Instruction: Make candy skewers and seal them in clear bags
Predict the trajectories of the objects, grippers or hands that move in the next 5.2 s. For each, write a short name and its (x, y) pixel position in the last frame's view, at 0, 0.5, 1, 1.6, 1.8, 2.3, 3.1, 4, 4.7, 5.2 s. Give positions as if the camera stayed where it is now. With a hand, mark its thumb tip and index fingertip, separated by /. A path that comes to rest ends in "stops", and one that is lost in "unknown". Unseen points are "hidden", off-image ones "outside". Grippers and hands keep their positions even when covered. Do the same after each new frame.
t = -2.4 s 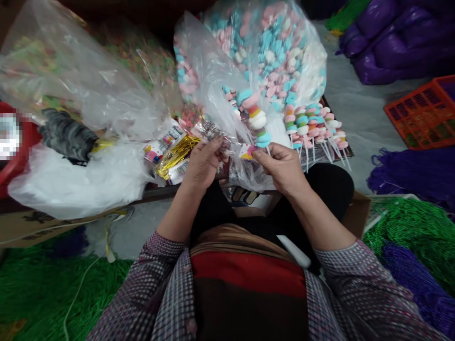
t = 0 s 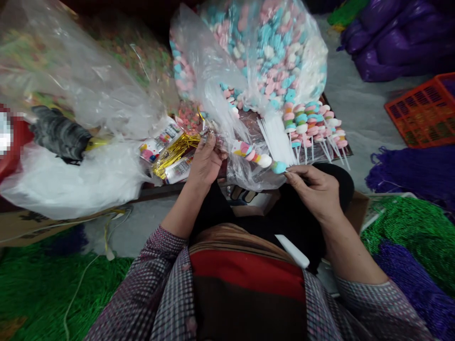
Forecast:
pastel candy skewer: (262, 159) (263, 161) (258, 162) (260, 155) (255, 164) (241, 168) (262, 159) (251, 161) (248, 154) (248, 154)
clear printed candy bag: (225, 142) (225, 144) (223, 145) (221, 139) (215, 129) (233, 138) (233, 153) hidden (230, 153) (232, 154)
left hand: (215, 130)/(214, 135) (216, 131)/(213, 135) (217, 132)/(217, 135) (221, 136)/(220, 135) (209, 126)/(208, 122) (236, 136)/(240, 138) (240, 153)/(233, 150) unknown
right hand: (285, 173)/(284, 174) (283, 174)/(283, 174) (281, 175)/(278, 177) (278, 175)/(276, 176) (275, 179)/(273, 181) (257, 182)/(250, 182) (284, 170)/(280, 170) (272, 171)/(266, 171) (266, 171)/(259, 167) (264, 173)/(256, 168)

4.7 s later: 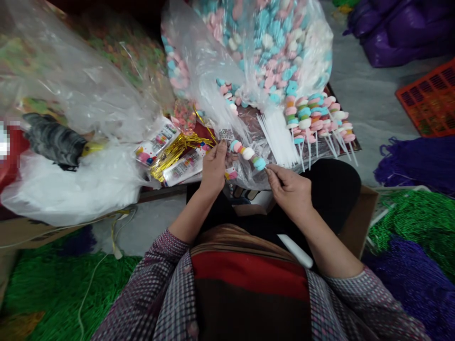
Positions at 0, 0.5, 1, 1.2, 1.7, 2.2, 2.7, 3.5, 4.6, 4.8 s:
pastel candy skewer: (247, 153) (248, 154) (242, 155) (241, 154) (243, 158) (241, 159) (247, 140) (275, 130) (267, 164) (268, 164)
clear printed candy bag: (228, 153) (230, 154) (224, 149) (222, 150) (227, 153) (229, 153) (217, 146) (229, 151) (226, 154) (225, 155)
left hand: (226, 136)/(229, 146) (232, 144)/(230, 161) (221, 134)/(228, 144) (216, 132)/(228, 138) (236, 142)/(235, 148) (230, 139)/(232, 142) (199, 132)/(211, 112) (217, 137)/(210, 143) (215, 135)/(211, 142) (215, 136)/(209, 139)
right hand: (266, 171)/(259, 166) (265, 173)/(256, 168) (255, 173)/(252, 173) (254, 170)/(257, 178) (256, 173)/(249, 163) (251, 174)/(245, 162) (232, 162)/(232, 160) (255, 153)/(254, 153) (295, 177)/(294, 177) (300, 172)/(293, 176)

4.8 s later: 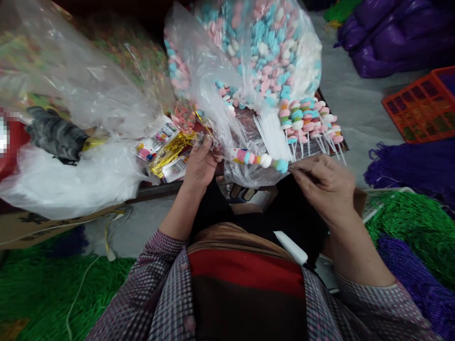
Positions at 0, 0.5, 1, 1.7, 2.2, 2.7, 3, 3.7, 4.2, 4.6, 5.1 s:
pastel candy skewer: (263, 160) (260, 162) (262, 165) (270, 119) (248, 131) (249, 132) (288, 118) (267, 156) (260, 162) (252, 165) (247, 161)
clear printed candy bag: (223, 152) (222, 149) (224, 151) (235, 157) (239, 160) (235, 158) (230, 151) (227, 149) (228, 151) (226, 154) (219, 147)
left hand: (214, 133)/(208, 136) (210, 133)/(204, 134) (208, 135)/(204, 133) (222, 145)/(217, 144) (231, 153)/(225, 153) (225, 145)/(221, 146) (212, 144)/(212, 146) (214, 143)/(217, 143) (216, 139)/(216, 142) (215, 135)/(216, 141) (223, 134)/(228, 137)
right hand: (293, 168)/(287, 171) (285, 175)/(284, 176) (288, 178)/(285, 179) (281, 149)/(279, 154) (258, 157)/(258, 163) (260, 159)/(260, 164) (279, 154)/(275, 163) (290, 171)/(288, 172) (287, 174)/(286, 175) (280, 177)/(277, 179) (272, 177)/(270, 182)

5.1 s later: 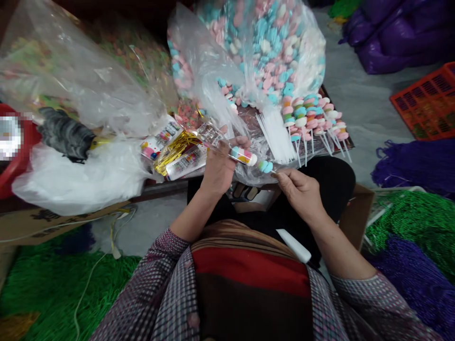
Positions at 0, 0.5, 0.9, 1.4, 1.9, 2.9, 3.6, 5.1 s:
pastel candy skewer: (250, 158) (244, 150) (273, 147) (270, 143) (260, 153) (293, 119) (268, 138) (234, 150)
clear printed candy bag: (222, 144) (222, 127) (267, 127) (262, 127) (271, 153) (293, 117) (266, 135) (234, 150)
left hand: (225, 131)/(230, 134) (256, 137)/(254, 144) (321, 189)/(296, 132) (339, 147)/(294, 159) (285, 105)/(276, 100) (321, 151)/(302, 146) (294, 170)/(273, 180) (232, 168)/(237, 185)
right hand: (275, 174)/(273, 179) (267, 172)/(260, 170) (294, 180)/(276, 174) (303, 188)/(274, 186) (292, 189)/(266, 183) (305, 164)/(289, 170) (300, 168)/(283, 175) (227, 157)/(226, 148)

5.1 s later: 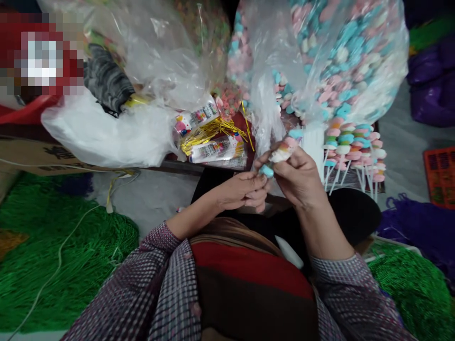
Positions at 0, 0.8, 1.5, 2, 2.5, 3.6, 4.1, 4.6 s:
pastel candy skewer: (279, 155) (213, 124) (223, 125) (253, 136) (256, 134) (261, 135) (257, 138) (243, 145)
clear printed candy bag: (279, 155) (213, 121) (223, 122) (254, 133) (257, 132) (262, 132) (258, 134) (242, 141)
gold twist tie: hidden hidden (262, 128) (240, 154) (239, 153) (248, 155) (249, 164) (253, 179)
left hand: (273, 174)/(264, 190) (217, 137)/(220, 151) (225, 141)/(226, 153) (239, 156)/(238, 166) (245, 151)/(240, 165) (249, 149)/(247, 166) (245, 138)/(263, 126) (226, 124)/(250, 162)
right hand: (272, 161)/(268, 150) (262, 139)/(257, 139) (253, 133)/(256, 140) (244, 157)/(242, 162) (248, 159)/(247, 164) (253, 158)/(252, 165) (252, 160)/(252, 169) (254, 170)/(251, 175)

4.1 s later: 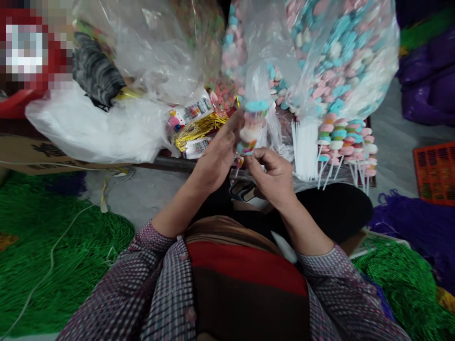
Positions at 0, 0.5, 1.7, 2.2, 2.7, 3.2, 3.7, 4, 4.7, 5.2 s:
pastel candy skewer: (250, 131) (236, 139) hidden (390, 267) hidden hidden hidden hidden hidden hidden
clear printed candy bag: (250, 127) (235, 134) hidden (385, 266) hidden hidden hidden hidden hidden hidden
gold twist tie: (242, 158) (246, 173) hidden hidden hidden hidden hidden hidden hidden hidden
clear printed candy bag: (199, 146) (199, 146) (223, 142) (232, 146) (245, 152) (261, 159) (266, 165) (268, 167) (250, 141) (246, 141)
pastel candy skewer: (325, 132) (325, 132) (325, 132) (325, 132) (325, 132) (325, 132) (325, 132) (325, 132) (325, 129) (334, 128)
left hand: (236, 129)/(254, 118) (218, 117)/(243, 156) (230, 140)/(220, 135) unknown
right hand: (246, 154)/(246, 163) (247, 164)/(244, 170) unknown

